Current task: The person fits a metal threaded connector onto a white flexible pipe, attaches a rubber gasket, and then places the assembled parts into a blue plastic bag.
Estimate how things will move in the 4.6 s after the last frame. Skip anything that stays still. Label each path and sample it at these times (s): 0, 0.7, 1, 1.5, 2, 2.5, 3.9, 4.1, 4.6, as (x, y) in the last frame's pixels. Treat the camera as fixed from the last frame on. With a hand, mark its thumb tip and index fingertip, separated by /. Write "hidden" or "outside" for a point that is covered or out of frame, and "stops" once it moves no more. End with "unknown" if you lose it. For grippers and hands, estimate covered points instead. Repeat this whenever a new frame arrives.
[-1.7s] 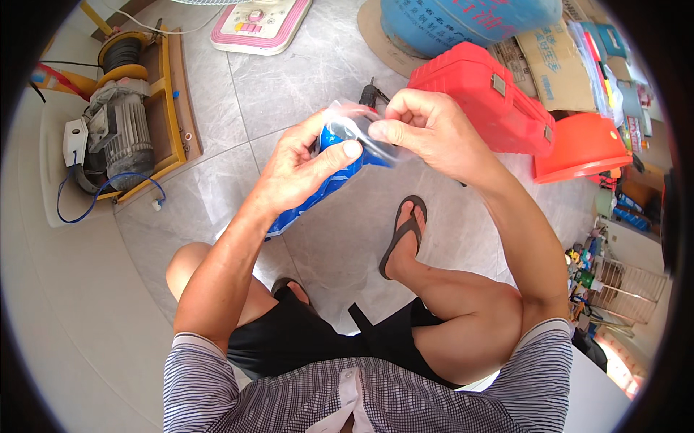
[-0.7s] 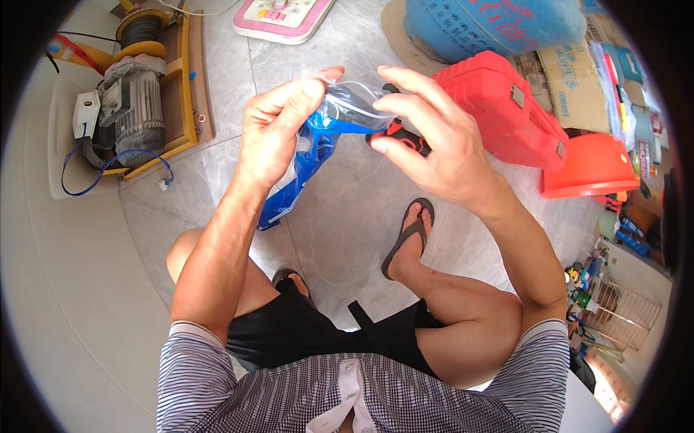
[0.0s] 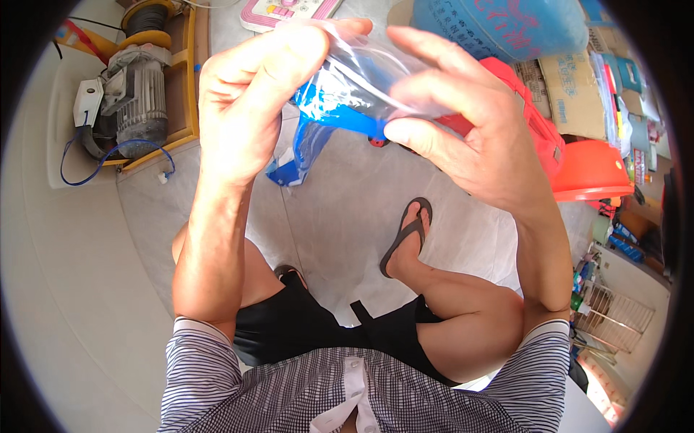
blue and clear plastic zip bag: (331, 111) (303, 81) (304, 98) (266, 130) (300, 98) (300, 103) (296, 96) (313, 91) (302, 83)
left hand: (306, 44)/(347, 32) (200, 20)/outside (212, 26)/outside (180, 24)/(260, 9) (261, 80)/(259, 36) (259, 59)/(287, 36) (266, 44)/(285, 25) (282, 46)/(292, 22) (257, 39)/(262, 19)
right hand: (410, 118)/(418, 99) (389, 48)/(395, 29) (387, 55)/(376, 22) (307, 114)/(288, 64) (333, 60)/(331, 47) (332, 82)/(332, 45) (357, 100)/(356, 67) (336, 135)/(336, 93) (328, 124)/(334, 58)

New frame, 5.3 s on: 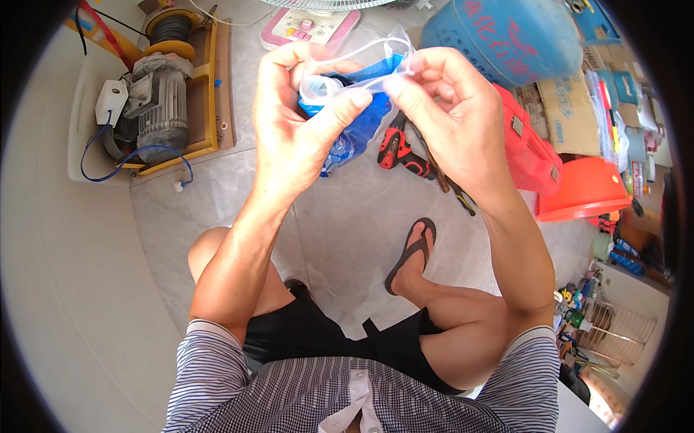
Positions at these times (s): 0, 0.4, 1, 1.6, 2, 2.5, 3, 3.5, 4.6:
blue and clear plastic zip bag: (358, 121) (359, 115) (364, 122) (438, 138) (519, 217) (546, 285) (553, 276) (554, 266) (547, 272)
left hand: (369, 99)/(328, 56) (316, 82)/(326, 67) (312, 70)/(312, 67) (372, 87)/(373, 86) (511, 187)/(504, 185) (554, 264)/(549, 262) (565, 253)/(560, 252) (560, 244)/(559, 243) (553, 274)/(550, 275)
right hand: (392, 87)/(410, 71) (438, 85)/(441, 83) (438, 100)/(443, 97) (488, 134)/(491, 133) (533, 240)/(538, 238) (549, 311)/(554, 310) (558, 289)/(564, 289) (561, 271)/(563, 271) (551, 299)/(552, 300)

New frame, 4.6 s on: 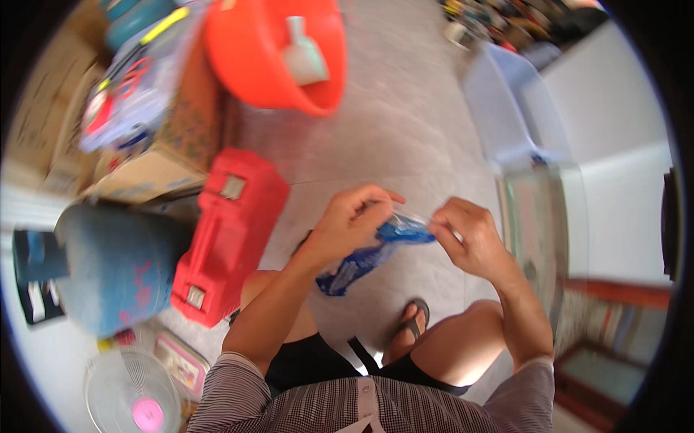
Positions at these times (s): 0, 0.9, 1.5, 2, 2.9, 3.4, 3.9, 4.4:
blue and clear plastic zip bag: (380, 247) (464, 297) (456, 293) (455, 297) (448, 294) (451, 300) (449, 308) (448, 296)
left hand: (392, 213)/(394, 214) (475, 289)/(477, 285) (461, 282)/(468, 277) (465, 287)/(468, 284) (461, 272)/(463, 275) (462, 281)/(466, 278) (458, 289)/(459, 287) (456, 268)/(455, 270)
right hand: (436, 224)/(439, 223) (486, 302)/(490, 297) (475, 296)/(478, 292) (475, 297)/(478, 296) (474, 296)/(476, 295) (470, 299)/(473, 295) (467, 302)/(471, 302) (471, 303)/(476, 301)

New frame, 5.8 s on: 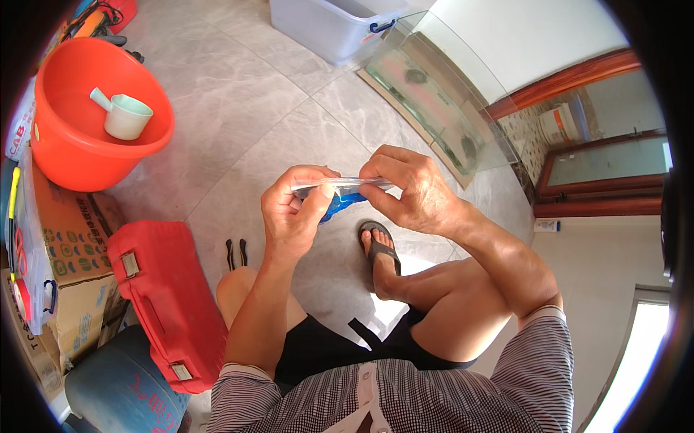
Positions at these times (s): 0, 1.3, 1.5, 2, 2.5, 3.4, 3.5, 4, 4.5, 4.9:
blue and clear plastic zip bag: (340, 201) (330, 203) (323, 199) (343, 204) (351, 221) (341, 215) (342, 215) (342, 221) (329, 210) (333, 212)
left hand: (328, 185)/(328, 182) (318, 190)/(317, 183) (309, 185)/(308, 180) (332, 193)/(331, 189) (349, 202)/(347, 200) (333, 190)/(336, 186) (336, 191)/(338, 188) (338, 195)/(337, 195) (306, 185)/(311, 184) (332, 199)/(329, 187)
right hand: (367, 190)/(370, 183) (376, 188)/(380, 187) (379, 183)/(382, 180) (368, 192)/(368, 183) (363, 206)/(365, 199) (362, 199)/(367, 193) (361, 200)/(366, 194) (359, 203)/(362, 197) (364, 200)/(368, 192) (366, 196)/(366, 190)

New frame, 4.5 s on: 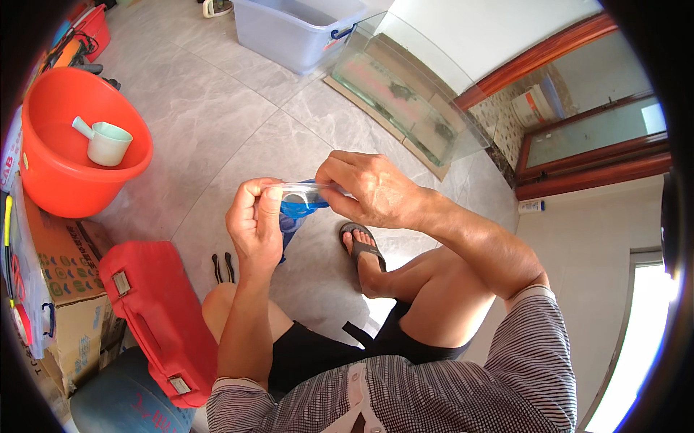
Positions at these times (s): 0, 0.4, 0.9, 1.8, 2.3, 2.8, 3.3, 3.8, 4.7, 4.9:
blue and clear plastic zip bag: (297, 208) (302, 210) (251, 251) (280, 203) (281, 215) (285, 214) (292, 213) (302, 213) (293, 209) (287, 208)
left hand: (273, 186)/(278, 186) (300, 198)/(296, 187) (315, 200)/(307, 196) (268, 191)/(266, 192) (276, 194)/(277, 194) (276, 192)/(279, 190) (281, 195)/(281, 191) (287, 199)/(285, 198) (274, 207)/(270, 204) (267, 204)/(262, 202)
right hand: (330, 195)/(332, 186) (331, 191)/(329, 185) (332, 193)/(328, 190) (324, 181)/(324, 174) (323, 188)/(323, 182) (325, 184)/(326, 181) (321, 193)/(315, 185) (318, 202)/(317, 194) (318, 199)/(316, 193) (316, 196)/(317, 191)

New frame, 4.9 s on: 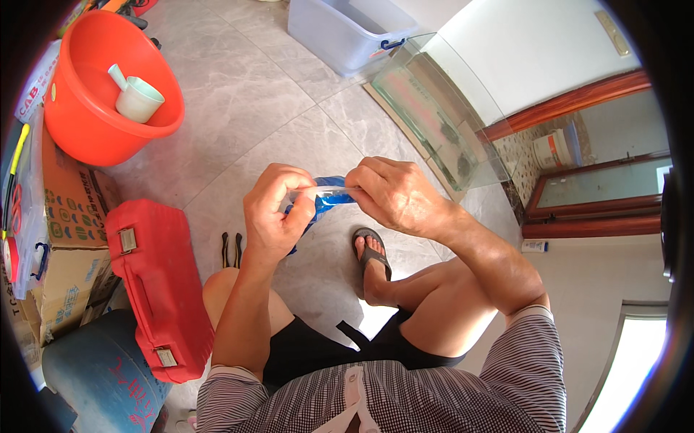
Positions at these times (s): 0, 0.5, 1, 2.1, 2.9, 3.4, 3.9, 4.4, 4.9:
blue and clear plastic zip bag: (327, 197) (315, 194) (306, 201) (305, 139) (270, 146) (389, 142) outside hidden hidden
left hand: (310, 190)/(305, 187) (297, 183)/(296, 180) (287, 174)/(285, 168) (345, 198)/(338, 177) (344, 171)/(322, 160) (389, 295)/(379, 292) (578, 19)/(543, 38) unknown
right hand: (356, 192)/(360, 187) (361, 187)/(366, 181) (359, 193)/(380, 186) (340, 114)/(338, 133) (343, 180)/(332, 157) (437, 198)/(436, 171) (585, 32)/(565, 13) unknown

